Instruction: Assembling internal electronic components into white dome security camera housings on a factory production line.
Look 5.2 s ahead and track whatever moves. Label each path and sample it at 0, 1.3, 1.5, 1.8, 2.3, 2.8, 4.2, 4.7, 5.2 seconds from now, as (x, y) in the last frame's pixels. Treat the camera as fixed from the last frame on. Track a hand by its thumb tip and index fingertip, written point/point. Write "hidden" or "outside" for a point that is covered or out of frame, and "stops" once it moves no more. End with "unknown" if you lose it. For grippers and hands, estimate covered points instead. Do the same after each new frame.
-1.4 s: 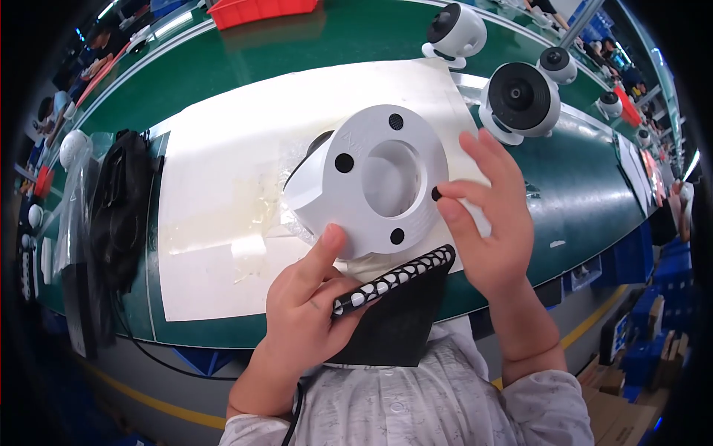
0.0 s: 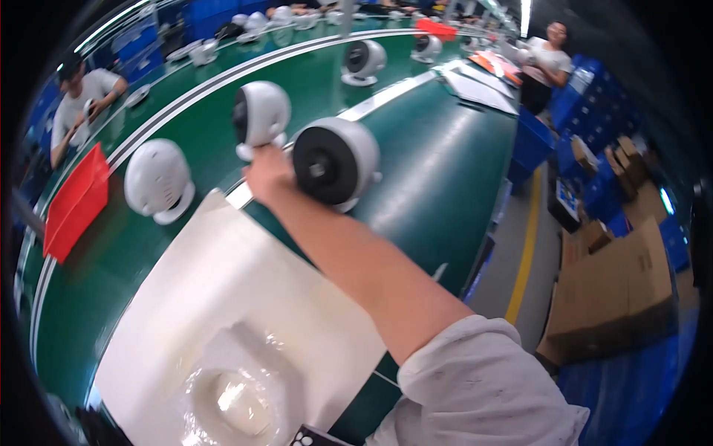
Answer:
white dome camera housing: (261, 117) (201, 404) (208, 407) (211, 401) (205, 394) (224, 361) stops
black sheet of adhesive rubber pads: (317, 439) (318, 438) (312, 439) (310, 441) (301, 437) outside outside outside outside
left hand: outside outside outside outside outside/(250, 445) outside outside outside outside
right hand: (246, 169)/(259, 150) (187, 392)/(178, 362) (197, 401)/(184, 372) (203, 396)/(191, 370) (202, 390)/(189, 367) (250, 390)/(228, 346) (339, 408)/(339, 403) (329, 435)/outside (246, 413)/(190, 376)

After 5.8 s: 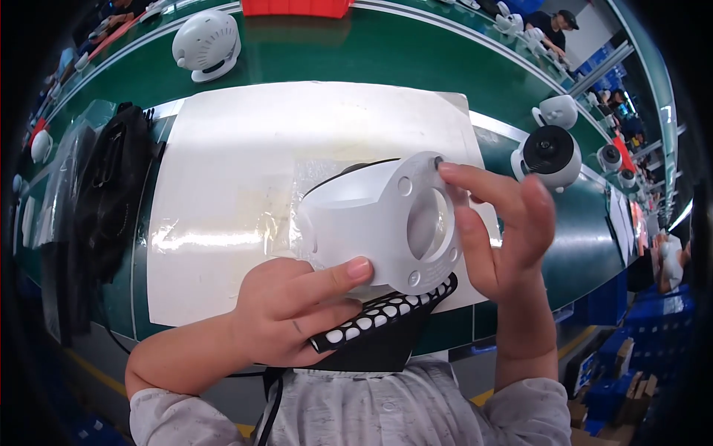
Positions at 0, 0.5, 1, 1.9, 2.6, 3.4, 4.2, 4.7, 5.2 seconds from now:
white dome camera housing: (379, 221) (380, 221) (383, 220) (391, 212) (387, 209) (386, 203) (413, 211) (452, 210) (499, 219)
black sheet of adhesive rubber pads: (381, 329) (383, 333) (392, 334) (386, 336) (383, 332) (379, 331) (388, 335) (401, 337) (403, 329)
left hand: (343, 319)/(347, 306) (350, 317)/(353, 305) (358, 317)/(360, 307) (366, 314)/(367, 302) (363, 308)/(367, 297) (363, 307)/(365, 292) (369, 310)/(375, 295) (373, 309)/(383, 294) (366, 295)/(381, 280)
right hand: (465, 205)/(530, 141) (424, 197)/(454, 92) (442, 203)/(481, 117) (441, 273)/(449, 258) (445, 264)/(445, 249) (428, 326)/(434, 260) (448, 277)/(445, 246) (442, 265)/(443, 252) (490, 265)/(512, 235)

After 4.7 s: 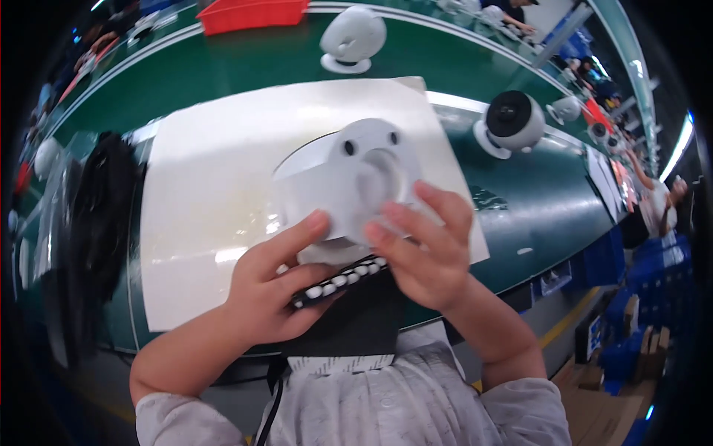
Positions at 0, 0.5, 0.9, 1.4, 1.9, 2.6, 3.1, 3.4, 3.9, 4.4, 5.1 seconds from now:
white dome camera housing: (348, 187) (388, 187) (382, 186) (379, 187) (372, 179) (374, 187) (526, 63) (423, 31) (466, 61) stops
white dome camera housing: (353, 39) (353, 39) (353, 39) (353, 39) (353, 39) (353, 39) (353, 39) (353, 39) (353, 39) (479, 65) (324, 185)
black sheet of adhesive rubber pads: (351, 312) (356, 305) (352, 306) (355, 316) (354, 305) (352, 307) (345, 287) (346, 285) (333, 296) (344, 302) (329, 290)
left hand: (324, 288)/(326, 273) (318, 277)/(323, 260) (317, 278)/(318, 263) (326, 280)/(322, 264) (321, 278)/(310, 272) (313, 278)/(308, 267) (285, 275)/(280, 255) (269, 291)/(268, 271) (267, 301)/(266, 275) (274, 303)/(275, 295) (287, 269)/(277, 255)
right hand: (384, 241)/(375, 228) (434, 236)/(453, 204) (431, 243)/(436, 223) (368, 281)/(374, 277) (419, 212)/(418, 204) (414, 225)/(409, 205) (360, 94)/(367, 83) (346, 85)/(345, 81) (439, 93)/(454, 87) (447, 82)/(452, 79) (360, 157)/(358, 151)

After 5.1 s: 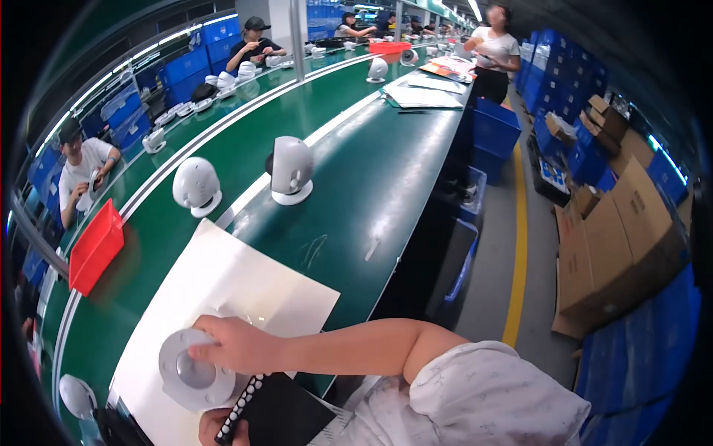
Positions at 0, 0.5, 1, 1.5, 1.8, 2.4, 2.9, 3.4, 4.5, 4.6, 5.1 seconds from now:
white dome camera housing: (200, 368) (200, 367) (200, 367) (200, 367) (200, 367) (200, 367) (204, 373) (201, 375) (191, 385) (191, 384) (189, 380)
black sheet of adhesive rubber pads: (278, 413) (269, 416) (270, 415) (265, 422) (263, 428) (267, 428) (269, 419) (267, 421) (262, 426) (264, 425) (268, 425)
left hand: (242, 421)/(230, 418) (252, 415)/(241, 409) (249, 412)/(249, 419) (254, 414)/(251, 427) (257, 417)/(253, 422) (255, 434)/(245, 427) (257, 427)/(247, 425) (257, 427)/(241, 422) stops
right hand: (192, 344)/(197, 333) (294, 401)/(263, 353) (276, 374)/(271, 359) (277, 376)/(265, 376) (276, 391)/(257, 395) (199, 322)/(158, 270) (207, 340)/(157, 353) (194, 322)/(166, 258) (181, 349)/(145, 323) (181, 351)/(145, 326) (224, 370)/(216, 363)

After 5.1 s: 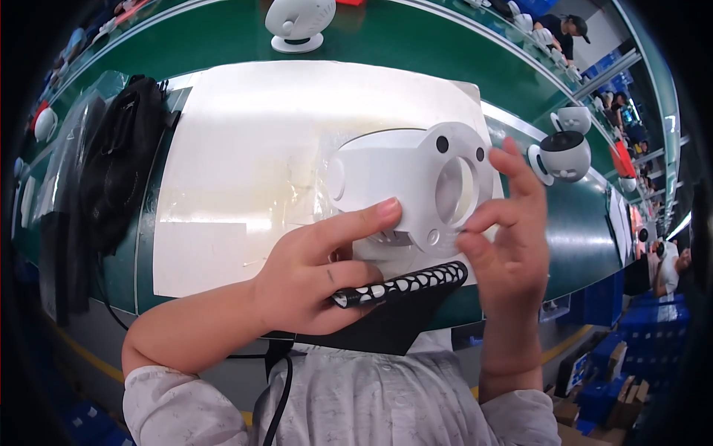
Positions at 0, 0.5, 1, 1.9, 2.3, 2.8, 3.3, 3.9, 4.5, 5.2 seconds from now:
white dome camera housing: (410, 186) (396, 191) (406, 191) (417, 190) (431, 183) (516, 78) (536, 85) stops
white dome camera housing: (300, 21) (300, 21) (300, 21) (300, 21) (300, 21) (300, 21) (449, 26) (491, 110) (415, 179) (415, 179)
left hand: (364, 289)/(368, 276) (376, 288)/(355, 278) (377, 285)/(356, 276) (375, 282)/(359, 275) (372, 289)/(364, 279) (359, 293)/(362, 280) (360, 294)/(356, 276) (362, 304)/(362, 290) (380, 299)/(372, 280) (360, 286)/(340, 286)
right hand: (455, 229)/(468, 218) (441, 237)/(442, 227) (405, 293)/(410, 272) (468, 247)/(469, 230) (492, 210)/(476, 189) (496, 103)/(497, 96) (396, 76)/(403, 71) (524, 117)/(506, 107) (432, 304)/(473, 267) (448, 287)/(475, 283)

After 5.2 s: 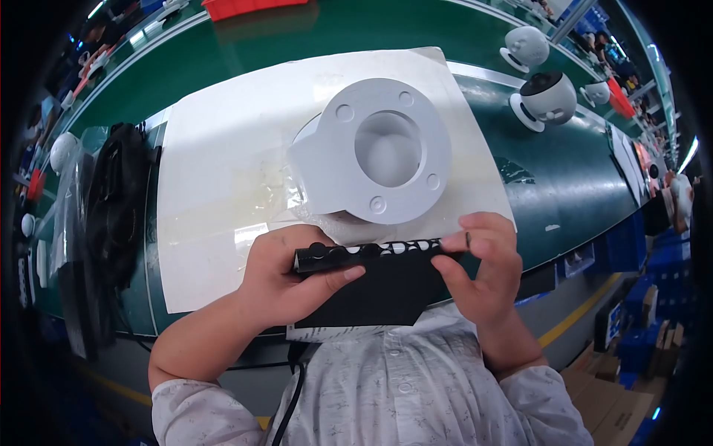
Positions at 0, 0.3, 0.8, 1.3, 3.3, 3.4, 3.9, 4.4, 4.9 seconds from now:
white dome camera housing: (373, 153) (373, 153) (373, 153) (372, 167) (370, 165) (367, 166) (372, 165) stops
black sheet of adhesive rubber pads: (368, 285) (362, 285) (364, 289) (378, 285) (370, 297) (371, 295) (372, 293) (358, 301) (375, 288)
left hand: (348, 270)/(327, 274) (355, 272)/(338, 266) (357, 278)/(339, 270) (353, 270)/(351, 258) (356, 273)/(362, 259) (359, 267)/(358, 255) (361, 270)/(367, 248) (360, 268)/(363, 253) (360, 265)/(364, 246)
right hand: (441, 256)/(465, 247) (422, 265)/(445, 254) (420, 278)/(452, 285) (430, 112)/(436, 17) (400, 219)/(403, 212) (409, 220)/(407, 210) (400, 279)/(410, 215) (379, 279)/(378, 273) (453, 194)/(449, 188)

